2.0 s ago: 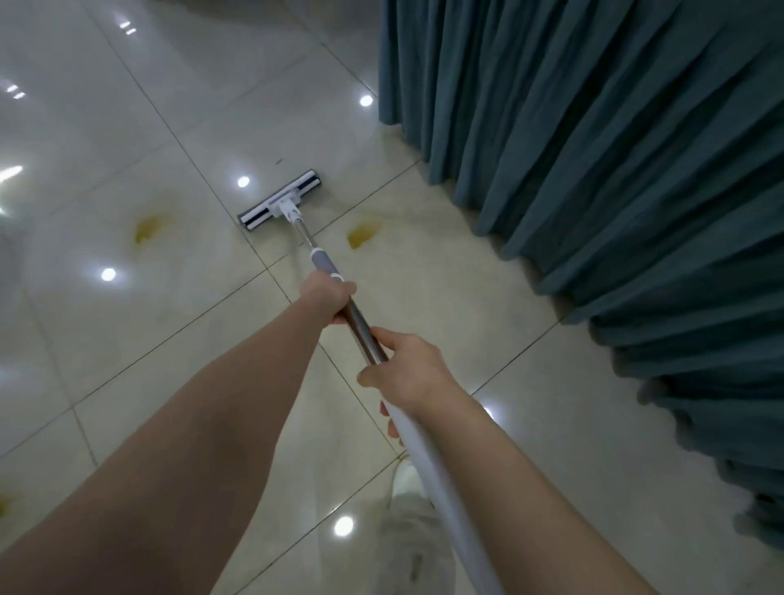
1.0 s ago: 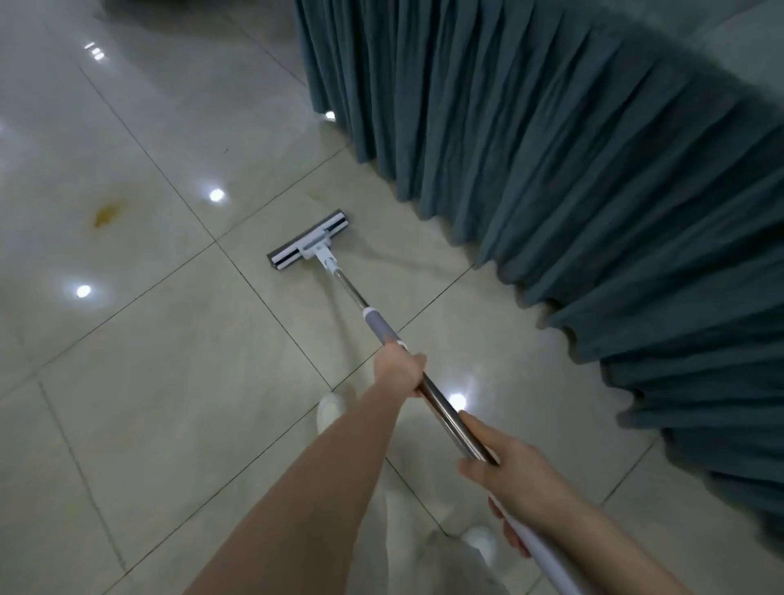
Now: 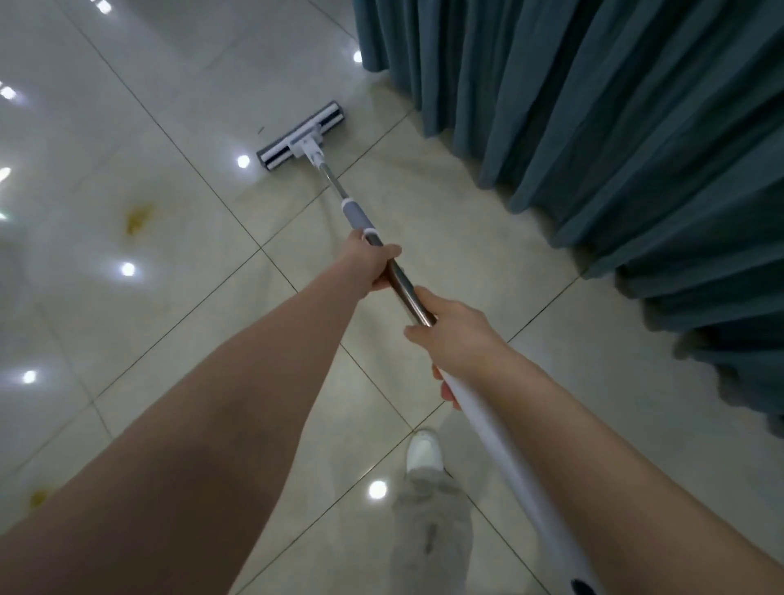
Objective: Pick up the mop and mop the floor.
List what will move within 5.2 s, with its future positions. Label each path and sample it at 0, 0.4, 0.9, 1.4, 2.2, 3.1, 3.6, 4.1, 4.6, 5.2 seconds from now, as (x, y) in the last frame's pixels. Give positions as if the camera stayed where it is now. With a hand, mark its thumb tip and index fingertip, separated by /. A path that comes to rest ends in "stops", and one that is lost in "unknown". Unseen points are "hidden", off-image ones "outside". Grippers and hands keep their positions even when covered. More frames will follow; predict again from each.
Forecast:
white and grey sponge mop with metal pole: (377, 249) (490, 348) (718, 564) (556, 432) (207, 223) (308, 499) (230, 425) (21, 218) outside outside
left hand: (398, 249)/(378, 235) (505, 341)/(475, 322) (716, 536)/(634, 477) (546, 396)/(511, 375) (235, 222)/(230, 216) (340, 445)/(315, 430) (275, 390)/(267, 381) (79, 219)/(83, 220) (13, 238)/(20, 236) (37, 419)/(44, 412)
right hand: (416, 324)/(402, 294) (575, 454)/(554, 399) outside outside/(653, 534) (219, 302)/(210, 257) outside outside/(247, 510) (10, 274)/(8, 235) outside outside

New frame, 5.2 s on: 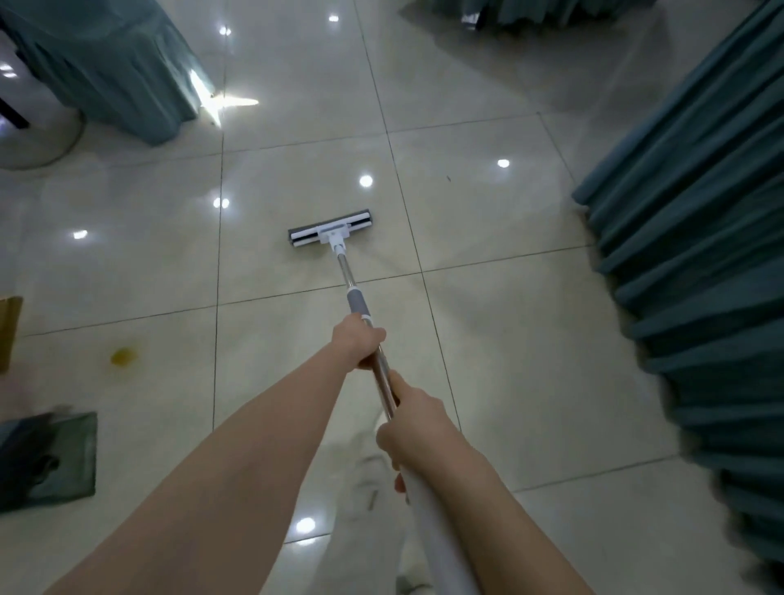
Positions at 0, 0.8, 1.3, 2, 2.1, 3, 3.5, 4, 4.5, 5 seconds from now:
white and grey sponge mop with metal pole: (368, 330) (314, 187) (295, 159) (340, 361) (353, 394) (240, 220) (178, 204) (203, 338) (232, 468) (136, 398)
left hand: (380, 336)/(372, 331) (330, 200)/(328, 203) (307, 173)/(303, 176) (354, 360)/(342, 356) (370, 392)/(355, 386) (260, 228)/(254, 230) (197, 210)/(194, 212) (225, 335)/(223, 334) (261, 445)/(257, 445) (178, 385)/(171, 380)
right hand: (398, 428)/(380, 373) (329, 224)/(322, 196) (296, 195)/(299, 170) (383, 462)/(359, 388) (412, 519)/(379, 433) (264, 269)/(257, 230) (183, 253)/(183, 219) (237, 406)/(214, 359) (299, 579)/(257, 507) (181, 478)/(155, 425)

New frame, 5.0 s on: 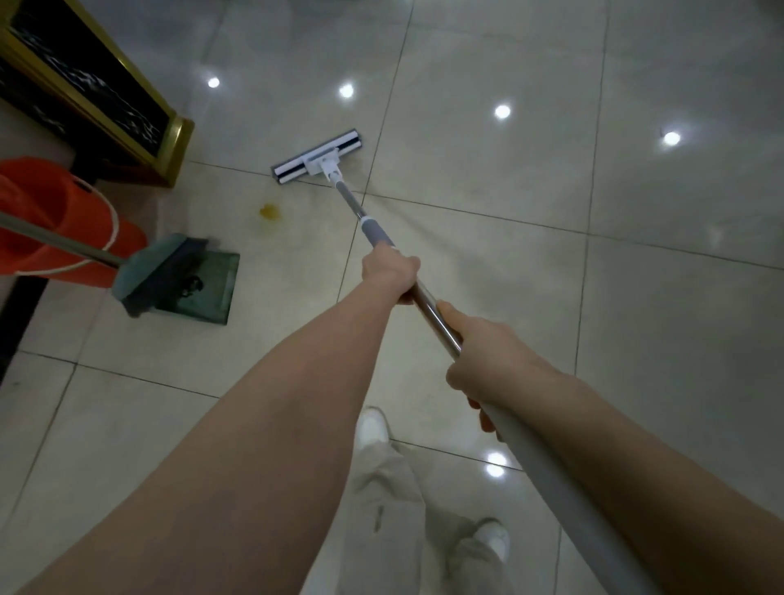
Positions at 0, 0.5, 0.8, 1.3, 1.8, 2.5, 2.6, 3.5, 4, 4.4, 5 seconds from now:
white and grey sponge mop with metal pole: (393, 260) (264, 200) (252, 240) (319, 409) (378, 505) (282, 314) (291, 333) outside outside outside outside
left hand: (413, 262)/(399, 254) (282, 204)/(275, 192) (271, 239)/(268, 231) (336, 384)/(329, 374) (390, 462)/(377, 446) (303, 310)/(293, 301) (314, 327)/(304, 314) outside outside outside outside
right hand: (465, 364)/(430, 298) (265, 279)/(270, 221) (249, 331)/(257, 266) (369, 538)/(341, 468) outside/(419, 584) (326, 419)/(307, 349) (341, 451)/(320, 369) outside outside outside unknown

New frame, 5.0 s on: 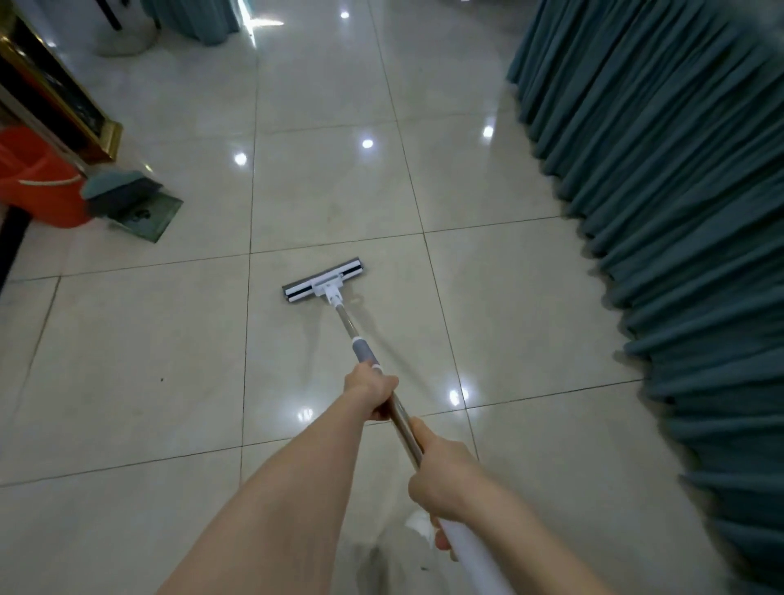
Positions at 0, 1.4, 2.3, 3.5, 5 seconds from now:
white and grey sponge mop with metal pole: (380, 379) outside outside outside outside
left hand: (392, 383)/(384, 374) outside outside (1, 409)/outside outside
right hand: (429, 473)/(402, 414) outside outside outside outside

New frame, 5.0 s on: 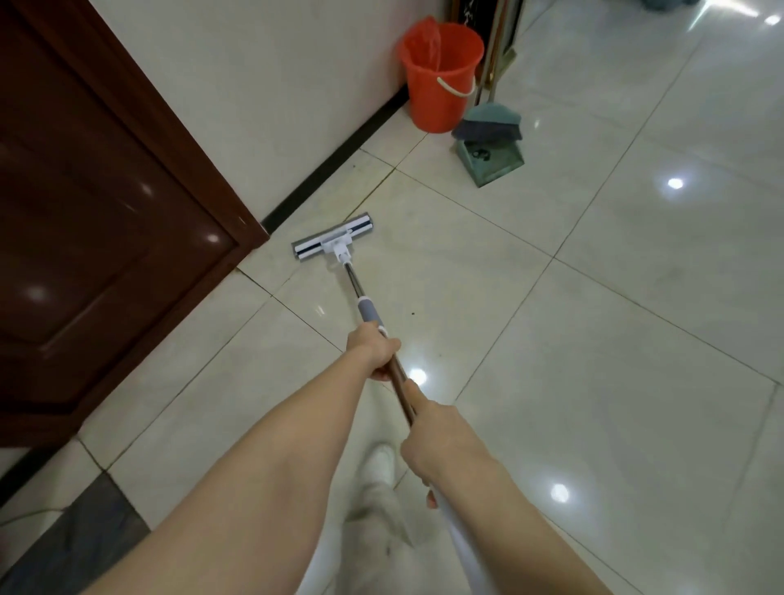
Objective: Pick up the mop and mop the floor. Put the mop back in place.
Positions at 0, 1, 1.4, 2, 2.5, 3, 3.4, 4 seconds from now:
white and grey sponge mop with metal pole: (385, 342) outside hidden hidden hidden hidden outside outside
left hand: (395, 346)/(386, 339) (553, 523)/(519, 463) outside outside unknown
right hand: (428, 434)/(399, 368) outside unknown

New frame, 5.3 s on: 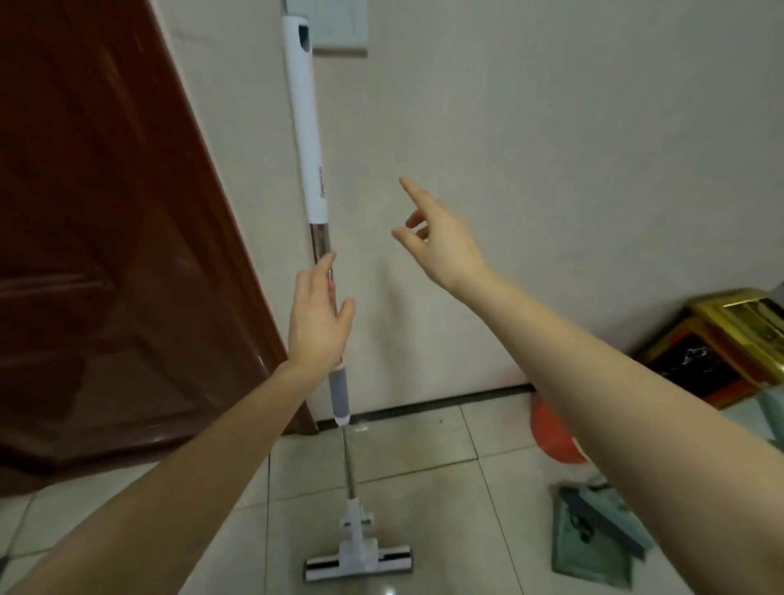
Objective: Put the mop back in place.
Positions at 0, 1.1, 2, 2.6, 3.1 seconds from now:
white and grey sponge mop with metal pole: (332, 325) hidden hidden (270, 368) (270, 368)
green broom and dustpan set: (606, 521) (606, 521) outside (765, 524) (593, 422)
left hand: (349, 299)/(330, 251) outside outside (745, 461)/(728, 432) (579, 372)/(568, 357)
right hand: (395, 229)/(404, 178) outside outside outside (612, 319)/(605, 308)

